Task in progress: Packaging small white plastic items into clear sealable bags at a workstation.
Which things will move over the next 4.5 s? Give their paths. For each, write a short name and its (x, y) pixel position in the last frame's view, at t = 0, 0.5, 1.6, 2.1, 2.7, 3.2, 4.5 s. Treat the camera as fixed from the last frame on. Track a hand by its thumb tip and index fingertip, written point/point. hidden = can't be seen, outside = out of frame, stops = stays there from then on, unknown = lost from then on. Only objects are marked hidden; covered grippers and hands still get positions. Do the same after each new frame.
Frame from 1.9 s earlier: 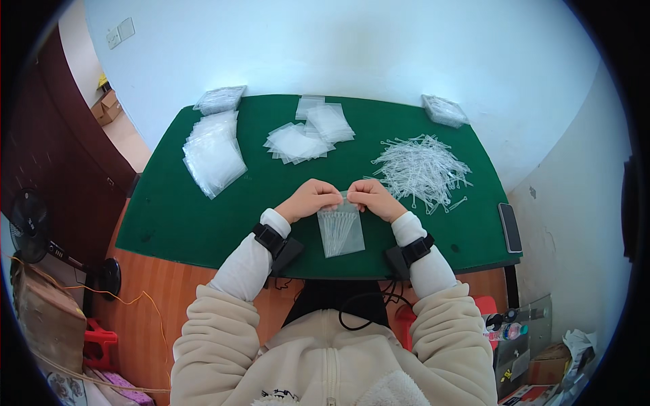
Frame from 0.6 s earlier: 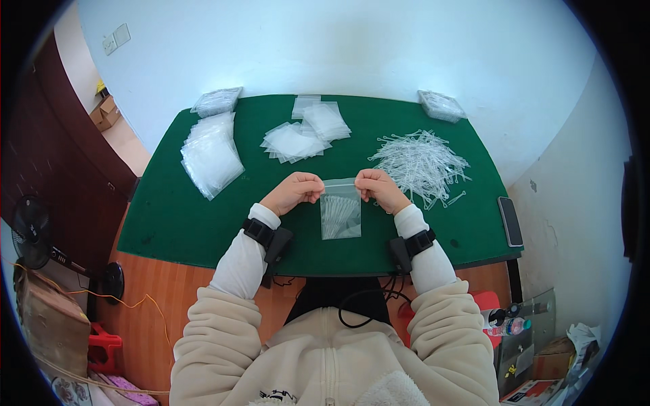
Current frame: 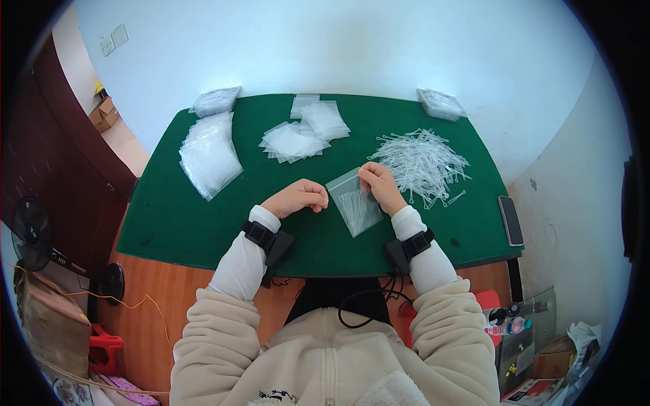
clear zip bag filled with white plastic sticks: (354, 203) (348, 216) (338, 190) (244, 182) (219, 174) stops
left hand: (326, 198)/(322, 205) (339, 196)/(331, 203) (320, 185)/(316, 190) (231, 183)/(228, 190) (210, 180)/(190, 165) (221, 182)/(203, 146) (322, 175)/(321, 160)
right hand: (358, 172)/(359, 178) (342, 187)/(345, 192) (361, 169)/(363, 174) (360, 173)/(362, 177) (373, 165)/(377, 165) (393, 166)/(419, 154) (372, 184)/(368, 175)

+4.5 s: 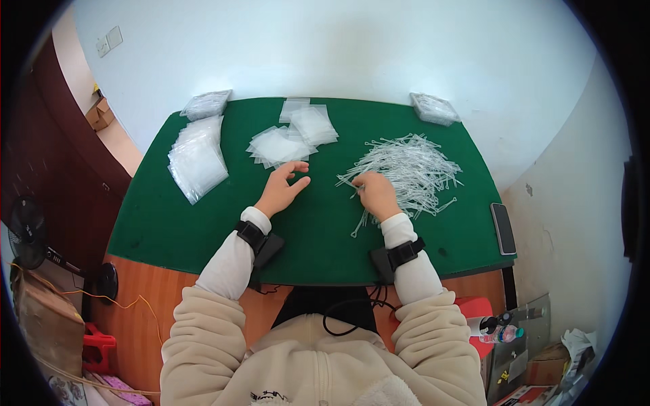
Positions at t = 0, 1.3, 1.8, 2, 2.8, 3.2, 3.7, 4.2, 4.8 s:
small bunch of white plastic sticks: hidden (370, 189) (348, 182) (345, 183) (335, 201) (319, 186) (290, 184) (287, 175) (295, 174)
left hand: (308, 181)/(307, 166) (310, 187)/(310, 179) (311, 187)/(311, 181) (312, 187)/(313, 180) (326, 190)/(330, 188) (309, 173)/(311, 177) (282, 161)/(286, 162) (286, 164)/(296, 164) (295, 166)/(306, 166)
right hand: (360, 190)/(356, 181) (367, 194)/(365, 188) (349, 179)/(345, 174) (346, 182)/(342, 177) (331, 194)/(330, 195) (328, 198)/(328, 199) (362, 195)/(359, 191) (365, 192)/(363, 189) (352, 187)/(353, 185)

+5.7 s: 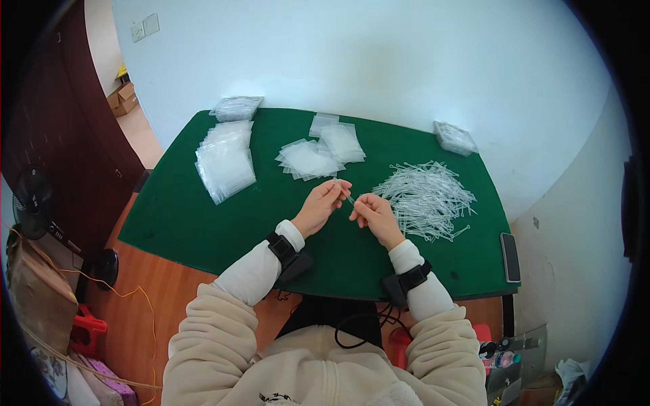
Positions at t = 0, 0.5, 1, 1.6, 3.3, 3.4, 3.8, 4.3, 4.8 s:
small bunch of white plastic sticks: (342, 191) (342, 191) (344, 197) (318, 184) (351, 207) (350, 206) (317, 187) (320, 186) (314, 182)
left hand: (339, 184)/(349, 186) (333, 179)/(346, 178) (340, 186)/(352, 187) (316, 178)/(327, 179) (351, 209)/(359, 210) (350, 208)/(358, 209) (320, 181)/(326, 185) (320, 180)/(329, 183) (315, 177)/(323, 176)
right hand: (357, 203)/(355, 206) (355, 202)/(354, 209) (352, 206)/(349, 207) (374, 206)/(374, 205) (357, 208)/(358, 197) (357, 209)/(357, 197) (383, 201)/(380, 196) (379, 206)/(382, 206) (377, 200)/(380, 199)

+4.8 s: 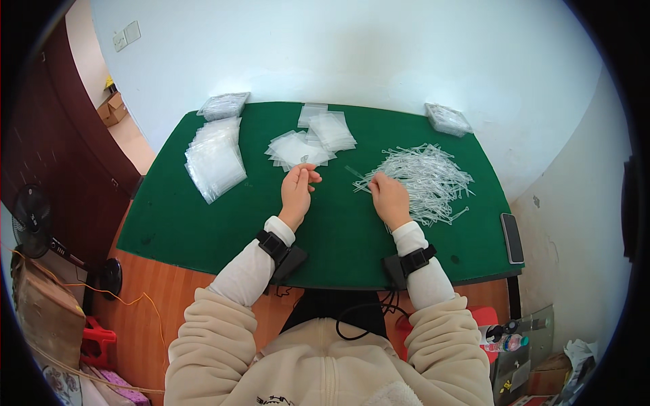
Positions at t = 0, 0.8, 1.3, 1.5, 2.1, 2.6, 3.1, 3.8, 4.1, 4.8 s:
small bunch of white plastic sticks: (306, 174) (338, 193) (344, 199) (344, 198) (326, 184) (326, 183) (326, 182) (327, 183) (329, 185) (346, 199)
left hand: (306, 168)/(314, 167) (335, 190)/(344, 196) (344, 198)/(353, 203) (344, 199)/(353, 204) (328, 182)/(333, 188) (327, 182)/(334, 187) (326, 181)/(335, 185) (327, 181)/(336, 186) (328, 182)/(337, 188) (345, 198)/(354, 203)
right hand: (371, 187)/(374, 185) (354, 194)/(355, 188) (357, 191)/(356, 184) (356, 192)/(355, 184) (372, 189)/(368, 180) (376, 191)/(375, 191) (370, 185)/(369, 185) (368, 177)/(364, 179) (360, 183)/(358, 186) (357, 188)/(355, 186)

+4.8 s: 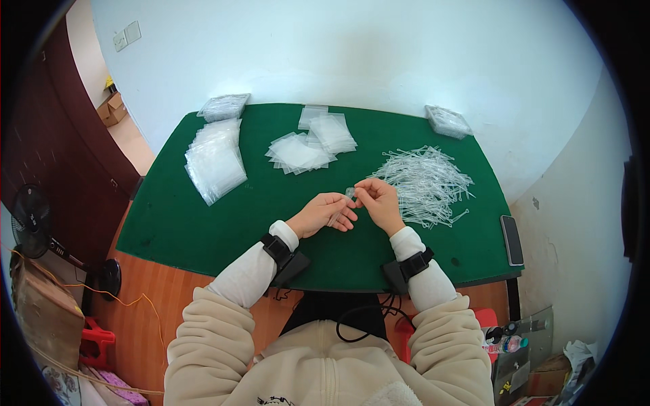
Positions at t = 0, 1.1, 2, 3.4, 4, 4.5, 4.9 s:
small bunch of white plastic sticks: (346, 202) (346, 203) (345, 202) (315, 179) (339, 200) (344, 208) (341, 200)
left hand: (346, 201)/(355, 206) (346, 203)/(354, 209) (345, 203)/(352, 208) (315, 173)/(324, 175) (342, 198)/(349, 206) (347, 208)/(354, 215) (344, 202)/(351, 204)
right hand: (358, 191)/(356, 188) (356, 195)/(353, 193) (354, 194)/(354, 194) (371, 195)/(372, 194) (352, 205)/(354, 199) (355, 201)/(359, 194) (363, 191)/(363, 184)

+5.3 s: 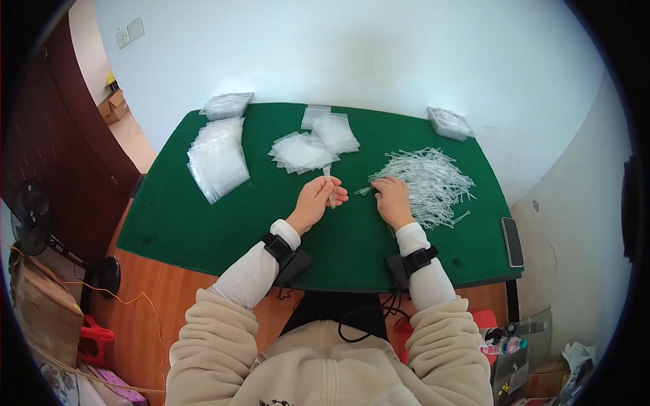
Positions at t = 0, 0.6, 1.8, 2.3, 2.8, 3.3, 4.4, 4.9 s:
small bunch of white plastic sticks: (329, 187) (328, 189) (346, 204) (347, 201) (347, 201) (347, 201) (348, 199) (333, 190)
left hand: (331, 182)/(339, 183) (330, 183)/(339, 187) (349, 202)/(357, 208) (348, 206)/(354, 206) (349, 206)/(351, 210) (348, 207)/(350, 211) (350, 207)/(352, 210) (337, 189)/(344, 191)
right hand: (377, 192)/(373, 187) (371, 195)/(370, 196) (357, 192)/(357, 185) (352, 200)/(351, 195) (349, 202)/(352, 200) (350, 202)/(352, 201) (350, 202)/(353, 200) (367, 197)/(368, 192)

